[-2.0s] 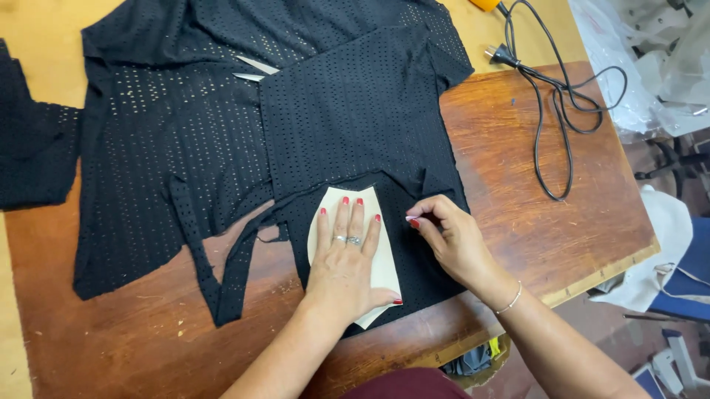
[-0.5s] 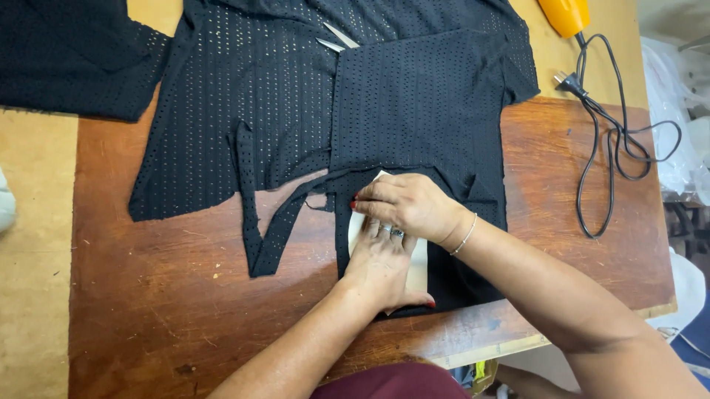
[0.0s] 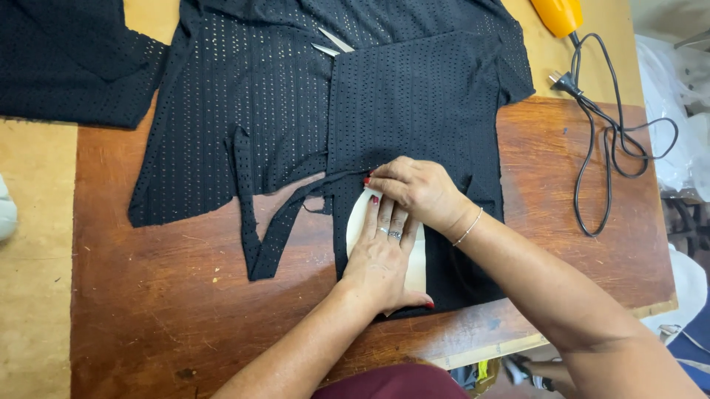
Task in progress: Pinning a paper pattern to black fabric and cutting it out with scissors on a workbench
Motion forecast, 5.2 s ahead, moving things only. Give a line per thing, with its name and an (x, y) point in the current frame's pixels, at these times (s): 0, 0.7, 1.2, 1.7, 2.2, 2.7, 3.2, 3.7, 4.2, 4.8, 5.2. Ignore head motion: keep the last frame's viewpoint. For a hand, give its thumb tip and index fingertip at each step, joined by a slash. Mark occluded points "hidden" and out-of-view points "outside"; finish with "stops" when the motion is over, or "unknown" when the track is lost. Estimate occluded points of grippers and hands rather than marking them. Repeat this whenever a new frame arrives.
pink tailor's chalk: hidden (345, 238) (365, 213) (420, 257) (403, 271) (395, 283) (387, 295) (379, 306) (398, 313) hidden hidden
left hand: (432, 302)/(414, 215) (435, 299)/(403, 244) (435, 305)/(410, 232) (425, 309)/(413, 209) (366, 217)/(398, 219) (369, 224)/(406, 223) (367, 215)/(403, 219) (364, 217)/(402, 220) (363, 241)/(402, 219) (372, 298)/(415, 224) (370, 300)/(416, 225)
right hand: (373, 185)/(371, 184) (355, 239)/(349, 236) (362, 215)/(356, 202) (420, 257)/(415, 257) (403, 271)/(396, 265) (358, 251)/(360, 250) (361, 277)/(359, 272) (383, 313)/(381, 307) (408, 310)/(400, 307) (407, 315)/(401, 309) (424, 310)/(412, 300)

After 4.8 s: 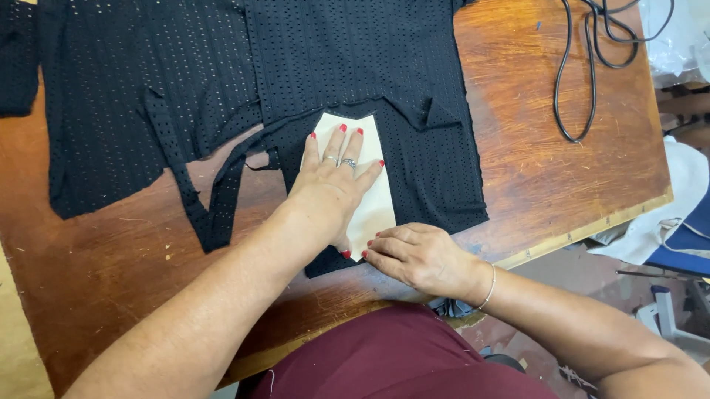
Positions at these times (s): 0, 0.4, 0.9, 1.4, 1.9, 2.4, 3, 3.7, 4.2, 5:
pink tailor's chalk: hidden hidden hidden (422, 210) (395, 151) (381, 131) hidden hidden hidden (422, 129)
left hand: (341, 250)/(376, 165) (340, 252)/(378, 166) (339, 252)/(378, 166) (341, 253)/(379, 167) (324, 246)/(377, 159) (327, 247)/(373, 159) (324, 248)/(373, 159) (330, 250)/(371, 160) (333, 250)/(373, 158) (350, 281)/(375, 206)
right hand: (373, 260)/(368, 255) (390, 252)/(380, 245) (405, 250)/(392, 240) (425, 208)/(421, 203) (396, 156)/(398, 147) (384, 134)/(385, 125) (385, 124)/(385, 119) (397, 203)/(396, 196) (403, 227)/(405, 221) (424, 135)/(409, 128)

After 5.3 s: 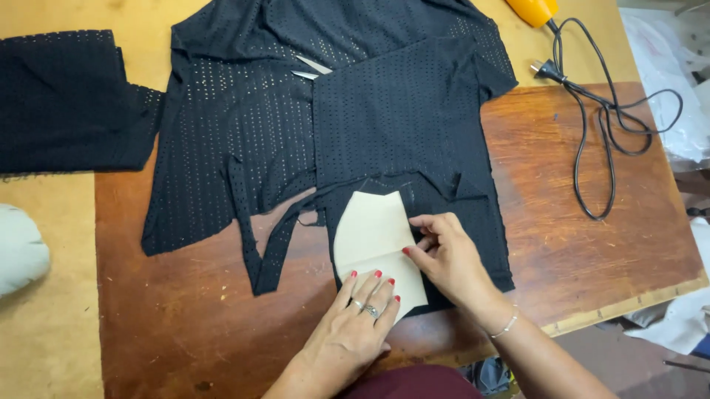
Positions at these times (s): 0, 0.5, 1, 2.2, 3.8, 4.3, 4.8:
beige paper pattern piece: (377, 253) (319, 394) (197, 357) (177, 303) stops
pink tailor's chalk: (427, 277) outside hidden (379, 243) (63, 306) stops
scissors with black and red handles: (324, 72) (324, 72) (324, 72) (324, 72) (324, 72) (307, 86) (327, 62)
left hand: (387, 346)/(396, 300) outside/(293, 342) (178, 345)/(128, 313) (346, 292)/(343, 266) unknown
right hand: (409, 249)/(411, 224) outside (437, 309)/(394, 310) (384, 245)/(374, 234) (322, 69)/(319, 57) (312, 95)/(312, 76) (310, 92)/(309, 78)

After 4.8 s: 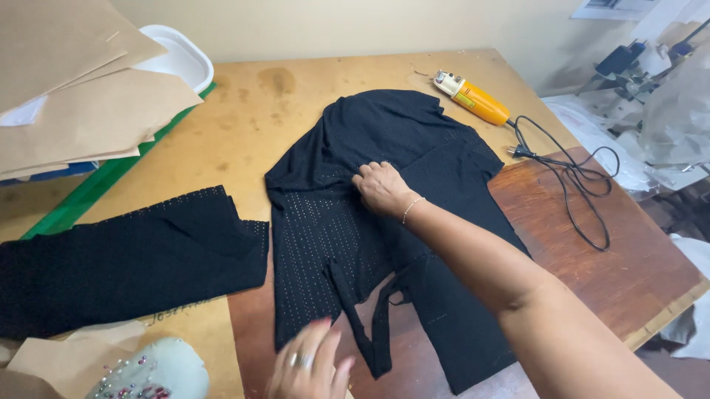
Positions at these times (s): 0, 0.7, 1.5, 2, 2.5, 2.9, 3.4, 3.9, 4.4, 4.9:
scissors with black and red handles: (385, 174) (436, 138) (528, 374) outside outside outside (549, 397) (544, 383) (538, 375) (528, 356)
right hand: (366, 196)/(363, 186) (472, 118)/(475, 113) outside/(533, 397) outside outside outside outside outside outside (532, 383)/(538, 382)

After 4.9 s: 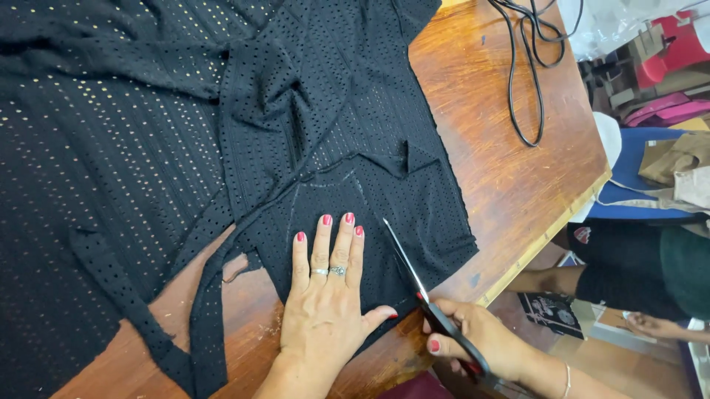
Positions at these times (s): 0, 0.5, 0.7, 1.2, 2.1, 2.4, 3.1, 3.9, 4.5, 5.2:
scissors with black and red handles: (424, 297) (425, 298) (417, 283) (412, 272) (399, 246) (395, 235) (388, 216) (495, 231) (451, 178) (390, 141)
left hand: (393, 315)/(358, 229) (394, 313)/(358, 228) (393, 312)/(358, 228) (395, 314)/(364, 228) (394, 314)/(361, 228) (394, 314)/(362, 229) (395, 312)/(362, 230) (396, 318)/(368, 239) (365, 235)/(362, 214) (362, 228)/(362, 219)
right hand: (423, 342)/(429, 331) (430, 342)/(428, 331) (418, 327)/(418, 316) (411, 316)/(417, 308) (396, 286)/(409, 290) (393, 272)/(405, 278) (383, 253)/(408, 257) (519, 277)/(518, 241) (485, 206)/(485, 183) (436, 160)/(415, 140)

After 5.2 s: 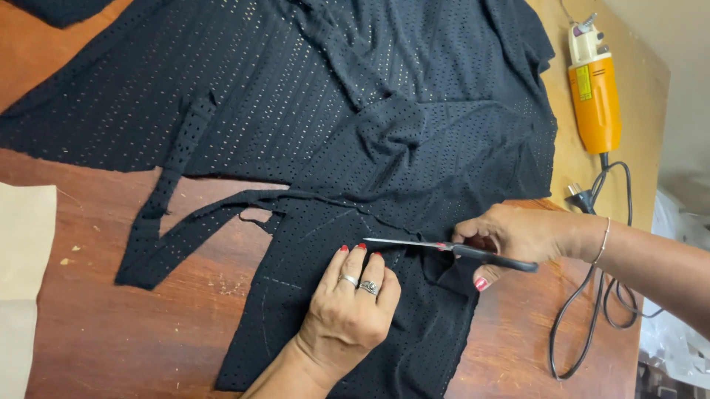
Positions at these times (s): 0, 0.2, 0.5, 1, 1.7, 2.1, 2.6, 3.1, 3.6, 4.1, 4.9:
scissors with black and red handles: (446, 247) (447, 247) (453, 256) (444, 273) (435, 262) (436, 275) (416, 265) (413, 262) (417, 263) (437, 255) (419, 192)
left hand: (381, 273)/(385, 271) (381, 272)/(384, 270) (380, 273)/(383, 270) (380, 274)/(383, 272) (384, 273)/(384, 275) (383, 271)/(384, 275) (384, 272)/(384, 276) (384, 274)/(386, 275) (383, 273)/(385, 274) (380, 279)/(386, 271) (406, 329)/(372, 240)
right hand: (473, 292)/(466, 265) (473, 288)/(471, 264) (472, 284)/(482, 273) (465, 320)/(463, 299) (457, 308)/(455, 290) (450, 319)/(453, 307) (417, 310)/(433, 304) (417, 309)/(425, 295) (420, 315)/(442, 302) (452, 305)/(460, 284) (448, 225)/(438, 184)

